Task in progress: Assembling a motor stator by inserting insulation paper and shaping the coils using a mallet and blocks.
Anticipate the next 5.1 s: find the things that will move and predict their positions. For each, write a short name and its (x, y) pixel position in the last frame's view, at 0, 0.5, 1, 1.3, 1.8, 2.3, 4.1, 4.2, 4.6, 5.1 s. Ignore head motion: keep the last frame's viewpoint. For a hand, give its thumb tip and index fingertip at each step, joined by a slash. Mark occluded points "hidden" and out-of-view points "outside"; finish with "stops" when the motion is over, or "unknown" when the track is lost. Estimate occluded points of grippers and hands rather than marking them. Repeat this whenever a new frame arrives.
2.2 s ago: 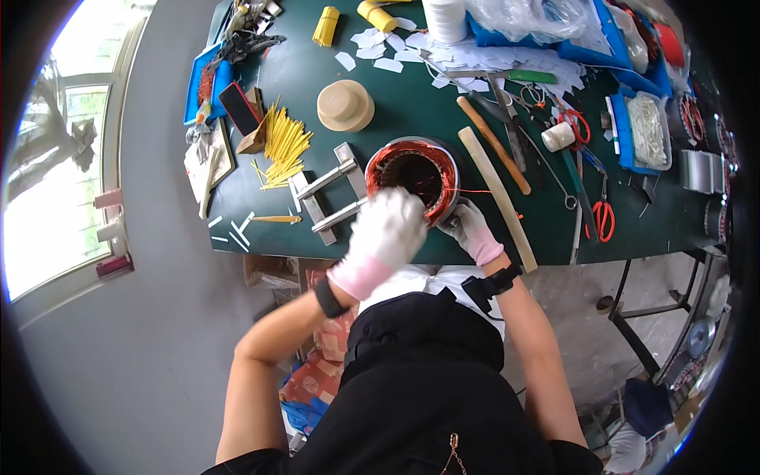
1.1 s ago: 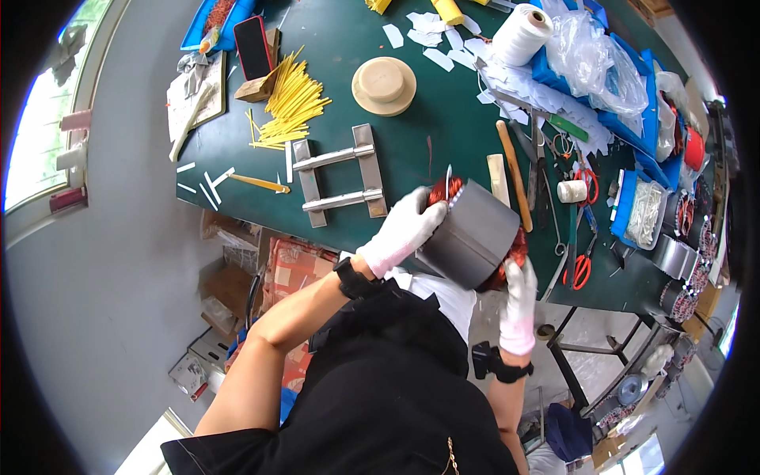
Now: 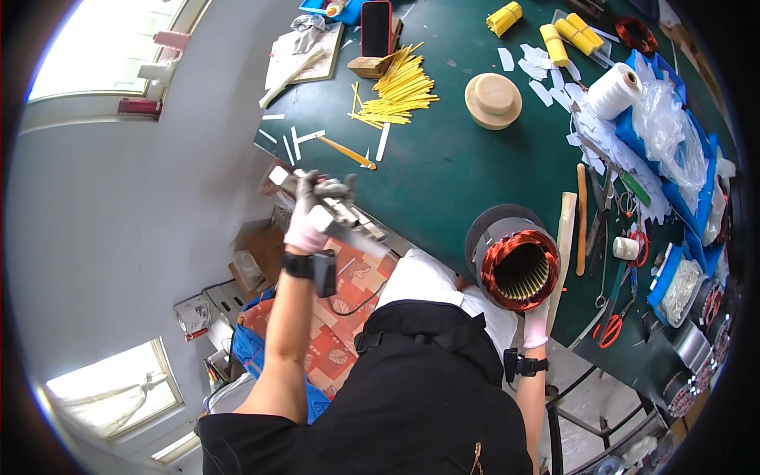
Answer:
motor stator with copper coils: (517, 264) (524, 272) (524, 277) (507, 261) (467, 199) (460, 190) (480, 189) (469, 193) stops
metal roller stand: (329, 214) (312, 170) (318, 146) stops
white mallet with green handle: (620, 271) (620, 271) (620, 271) (620, 271) (620, 271) (619, 267) (517, 178) (488, 196) (528, 158) (673, 185)
dark round base plate: (499, 233) (504, 236) (506, 236) (494, 216) (488, 182) hidden hidden hidden hidden hidden
left hand: (317, 171)/(321, 183) (291, 171)/(294, 176) (373, 163)/(364, 146) (479, 255)/(503, 214) (449, 178)/(470, 145) (424, 200)/(419, 159) (455, 191)/(462, 182) (451, 191)/(462, 179) (434, 198)/(445, 183) (440, 202)/(445, 180)
right hand: (535, 281)/(538, 267) (547, 285)/(555, 268) (548, 287)/(548, 272) (535, 274)/(523, 259) (494, 250)/(499, 245) (605, 296)/(620, 288) (617, 201)/(610, 200) (585, 212)/(582, 208) (583, 192)/(590, 194) (636, 138)/(634, 134)

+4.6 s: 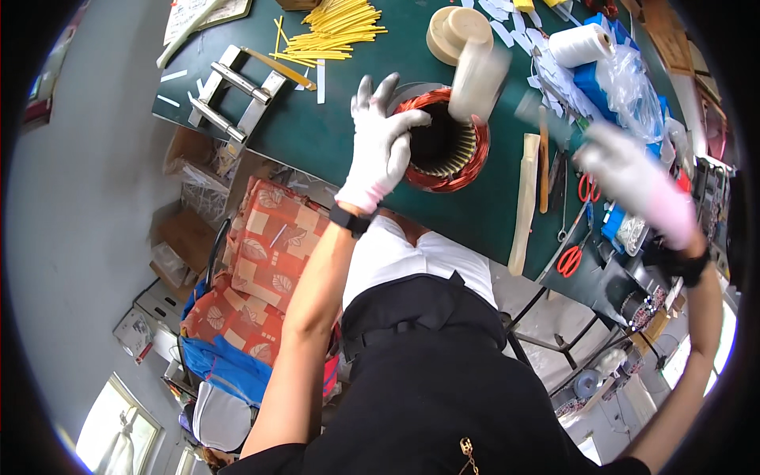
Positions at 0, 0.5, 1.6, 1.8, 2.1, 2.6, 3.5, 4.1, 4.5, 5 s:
white mallet with green handle: (517, 101) (666, 151) (608, 79) (499, 98) (658, 132) (501, 112) (519, 140) (650, 176) (650, 177) (510, 98)
left hand: (392, 146)/(405, 126) (402, 150)/(407, 124) (395, 135)/(407, 122) (410, 133)/(423, 121) (395, 140)/(406, 129) (399, 136)/(406, 121) (409, 129)/(421, 122) (400, 132)/(409, 130) (409, 140)/(416, 132) (414, 127)/(425, 118)
right hand: (576, 141)/(576, 141) (637, 104)/(634, 99) (606, 111)/(592, 115) (573, 186)/(567, 175) (660, 87)/(646, 94) (578, 147)/(577, 136) (569, 212)/(568, 193) (638, 108)/(628, 102) (642, 121)/(642, 86) (570, 199)/(563, 172)

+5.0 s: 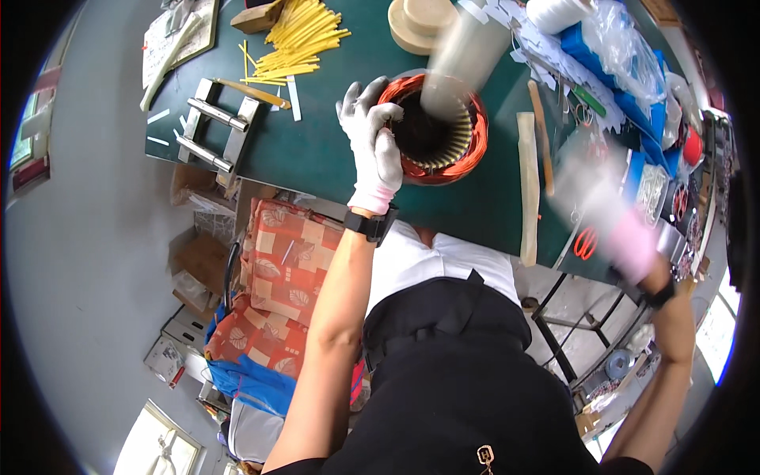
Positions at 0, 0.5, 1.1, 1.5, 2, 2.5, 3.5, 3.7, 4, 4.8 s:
motor stator with copper coils: (432, 127) (433, 133) (414, 140) (416, 144) (408, 145) (408, 145) (407, 138) (405, 141) (402, 142) (417, 139)
white mallet with green handle: (487, 77) (485, 162) (562, 162) (575, 170) (575, 170) (575, 170) (575, 170) (575, 170) (564, 167) (466, 241)
flat pale bamboo stick: (528, 188) (528, 188) (528, 188) (528, 188) (530, 187) (531, 178) (551, 175) stops
left hand: (392, 127)/(403, 115) (386, 118)/(401, 96) (370, 154)/(390, 126) (375, 125)/(404, 124) (332, 190)/(344, 183) (172, 114)/(170, 117) (403, 199)/(413, 169) (400, 201)/(412, 176) (400, 200)/(410, 174) (400, 199)/(421, 186)
right hand: (574, 181)/(561, 151) (538, 225)/(546, 208) (550, 200)/(556, 207) (539, 204)/(554, 193) (498, 225)/(512, 217) (536, 178)/(549, 172) (508, 172)/(520, 164) (546, 187)/(552, 183) (556, 192)/(567, 186) (462, 254)/(475, 253)

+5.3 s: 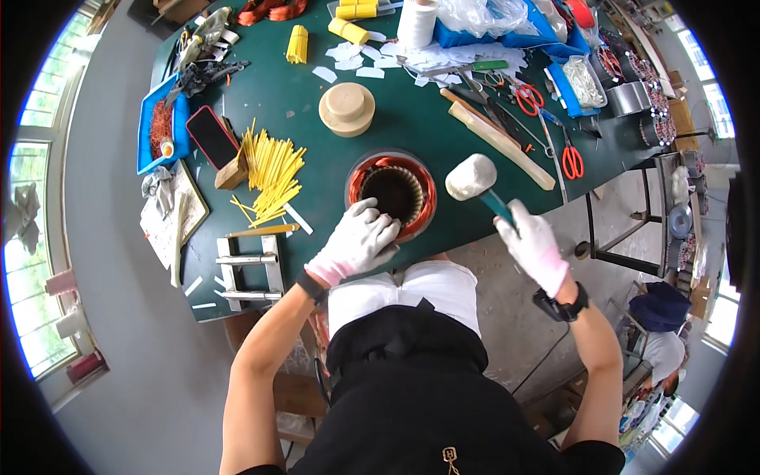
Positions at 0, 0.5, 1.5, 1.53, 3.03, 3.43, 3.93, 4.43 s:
motor stator with copper coils: (391, 197) (388, 194) (394, 178) (393, 178) (401, 190) (401, 192) (406, 194) (403, 200)
white mallet with green handle: (489, 197) (470, 186) (536, 129) (547, 116) (474, 199) (477, 192) (424, 79) (579, 113)
left hand: (395, 249)/(401, 228) (426, 218)/(416, 210) (415, 217)/(402, 207) (419, 214)/(405, 202) (343, 233)/(353, 226) (372, 218)/(368, 194) (379, 217)/(382, 201) (381, 210)/(387, 201)
right hand: (499, 222)/(509, 217) (486, 204)/(497, 194) (544, 179)/(551, 170) (545, 171)/(551, 161) (478, 231)/(478, 221) (495, 225)/(500, 222) (512, 119)/(514, 122) (537, 69)/(536, 84)

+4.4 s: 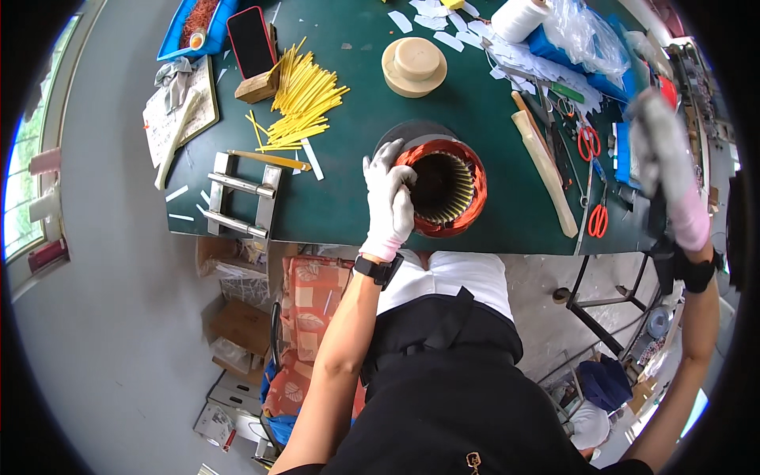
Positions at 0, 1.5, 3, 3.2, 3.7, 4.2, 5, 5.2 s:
motor stator with copper coils: (436, 184) (438, 169) (436, 164) (433, 173) stops
white mallet with green handle: (653, 202) (501, 161) (479, 195) (527, 150) (504, 143) (521, 164) (545, 189) (519, 182)
round beige shaping block: (413, 67) (413, 67) (413, 67) (413, 67) (414, 67) (365, 99) (455, 176) (452, 174)
left hand: (411, 186)/(419, 179) (406, 172)/(412, 156) (398, 161)/(417, 151) (392, 165)/(407, 152) (412, 83)/(410, 42) (369, 108)/(354, 71) (446, 201)/(439, 147) (435, 198)/(433, 149)
right hand: (637, 137)/(627, 148) (558, 205)/(556, 210) (532, 236)/(533, 212) (535, 205)/(537, 195) (512, 200)/(519, 187) (523, 199)/(531, 189) (533, 219)/(532, 213) (512, 205)/(510, 202)

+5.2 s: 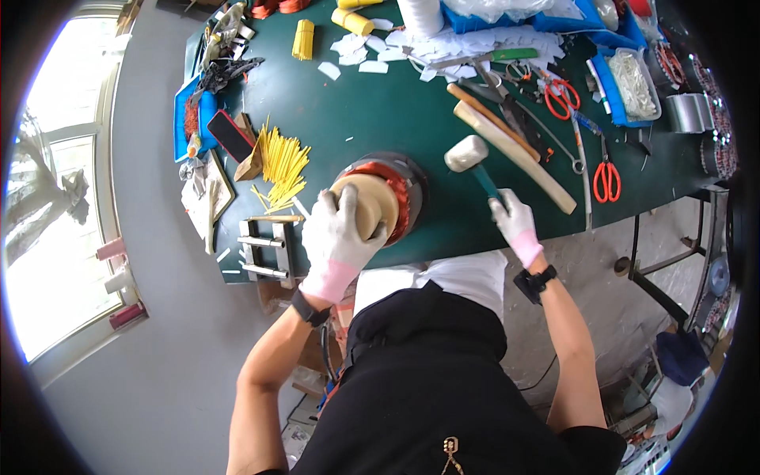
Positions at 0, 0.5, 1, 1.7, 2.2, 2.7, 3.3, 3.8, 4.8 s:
white mallet with green handle: (481, 176) (449, 168) stops
flat pale bamboo stick: (518, 154) (511, 153) (491, 158) (472, 161) (472, 161) (472, 161) (477, 154) (411, 132) (378, 155)
thin metal rod with ring end: (552, 137) (552, 137) (552, 137) (520, 130) (457, 222) (457, 215) (548, 179) stops
left hand: (373, 227)/(349, 190) (372, 217)/(368, 202) (373, 210)/(365, 196) (372, 233)/(375, 215) (369, 219)/(360, 198) (367, 216)/(361, 200) (377, 231)/(379, 208) (387, 224)/(382, 202) (392, 233)/(389, 209)
right hand: (490, 199)/(491, 196) (502, 165)/(509, 134) (490, 177)/(503, 151) (545, 164)/(539, 153) (511, 234)/(497, 227) (499, 213)/(493, 207) (483, 171)/(490, 150) (446, 153)/(457, 156) (403, 170)/(419, 163)

